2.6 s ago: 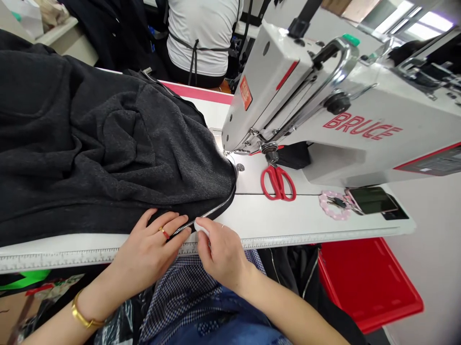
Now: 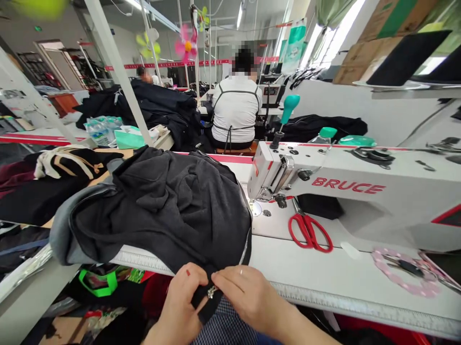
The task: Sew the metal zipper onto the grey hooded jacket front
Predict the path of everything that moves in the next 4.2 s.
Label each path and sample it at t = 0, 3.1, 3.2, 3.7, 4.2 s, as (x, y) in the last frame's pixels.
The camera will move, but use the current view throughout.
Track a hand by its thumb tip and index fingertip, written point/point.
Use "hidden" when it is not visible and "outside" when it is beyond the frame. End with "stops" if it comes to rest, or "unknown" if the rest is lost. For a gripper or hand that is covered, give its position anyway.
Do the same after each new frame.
grey hooded jacket: (166, 211) (95, 253) (98, 244) (158, 254) (157, 254)
metal zipper on black tape: (245, 249) (120, 246) (122, 225) (187, 285) hidden
right hand: (225, 290)/(213, 280) (261, 236)/(249, 236) (271, 229)/(259, 228) (312, 250)/(295, 250) (134, 194)/(138, 186)

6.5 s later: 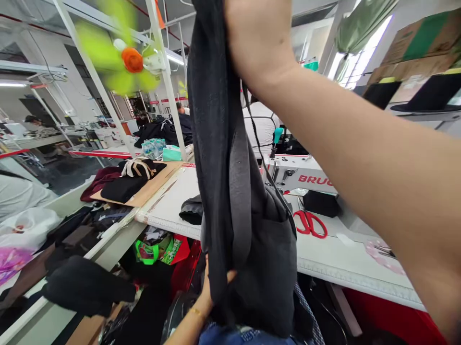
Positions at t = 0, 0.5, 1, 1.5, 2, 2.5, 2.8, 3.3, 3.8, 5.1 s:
grey hooded jacket: (241, 211) (232, 198) (226, 191) (239, 183) (241, 185) (246, 187) (238, 187) (232, 187) (238, 186) (235, 189)
metal zipper on black tape: (265, 168) (276, 226) (285, 270) (284, 246) (282, 239) (273, 240) (278, 270) (284, 243) (278, 225) (270, 230)

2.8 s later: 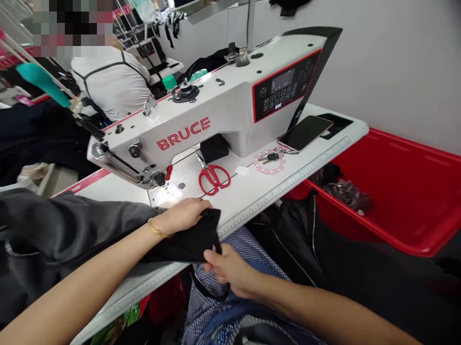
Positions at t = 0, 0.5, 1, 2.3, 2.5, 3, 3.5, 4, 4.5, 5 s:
grey hooded jacket: (72, 240) (93, 222) (103, 212) (103, 220) (99, 217) (95, 219) (97, 217) (105, 218) (102, 222) (105, 222)
metal zipper on black tape: (205, 283) (199, 235) (184, 218) (183, 226) (182, 222) (181, 220) (182, 218) stops
left hand: (198, 212)/(209, 211) (167, 207)/(168, 208) (166, 200)/(175, 199) (165, 221)/(176, 215) (170, 213)/(174, 215) (152, 211)/(164, 201) (169, 208)/(172, 206) (154, 207)/(155, 204) (160, 211)/(174, 206) (162, 211)/(174, 210)
right hand: (201, 249)/(206, 262) (171, 213)/(173, 208) (171, 187)/(179, 196) (181, 204)/(184, 206) (180, 201)/(181, 203) (181, 203)/(183, 206) stops

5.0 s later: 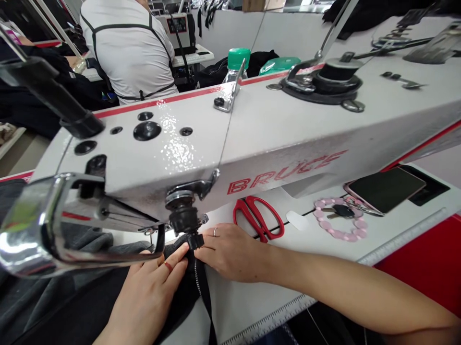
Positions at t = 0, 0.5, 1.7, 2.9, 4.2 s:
grey hooded jacket: (54, 297) (42, 275) (41, 266) outside (54, 291)
metal zipper on black tape: (202, 289) (197, 287) (189, 280) (190, 309) (187, 298)
left hand: (168, 268)/(186, 262) (161, 272)/(181, 263) (158, 254)/(172, 244) (153, 299)/(152, 305) (169, 268)/(184, 257)
right hand: (203, 255)/(205, 258) (197, 256)/(202, 262) (193, 242)/(194, 250) (186, 252)/(175, 247) (197, 255)/(192, 255)

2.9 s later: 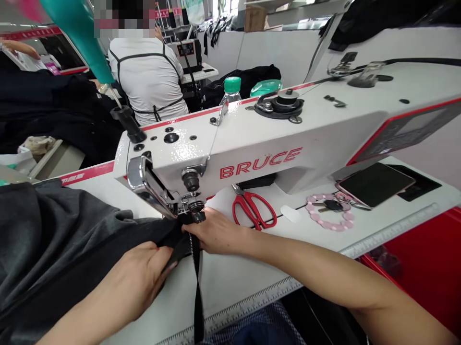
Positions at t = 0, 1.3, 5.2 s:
grey hooded jacket: (65, 249) (104, 248) outside
metal zipper on black tape: (197, 278) (195, 266) (223, 281)
left hand: (170, 261)/(168, 270) (180, 245)/(192, 239) (1, 306)/outside
right hand: (193, 236)/(185, 232) (203, 237)/(199, 238) (130, 284)/(157, 262)

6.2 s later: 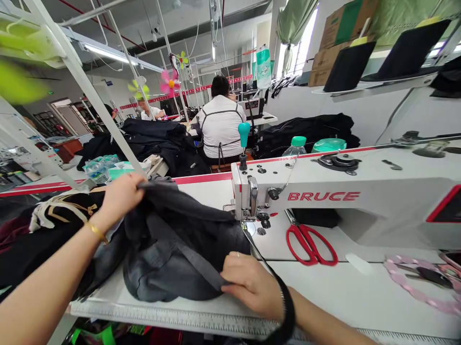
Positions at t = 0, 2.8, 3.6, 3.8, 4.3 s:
grey hooded jacket: (173, 244) (176, 264) (177, 252) (176, 253) (178, 248)
metal zipper on black tape: (282, 292) (302, 300) (257, 291) (255, 282) (261, 295)
left hand: (145, 187)/(151, 186) (196, 343)/(201, 334) outside outside outside
right hand: (219, 288)/(227, 296) outside/(241, 330) outside/(219, 342) outside/(206, 324) outside/(188, 320)

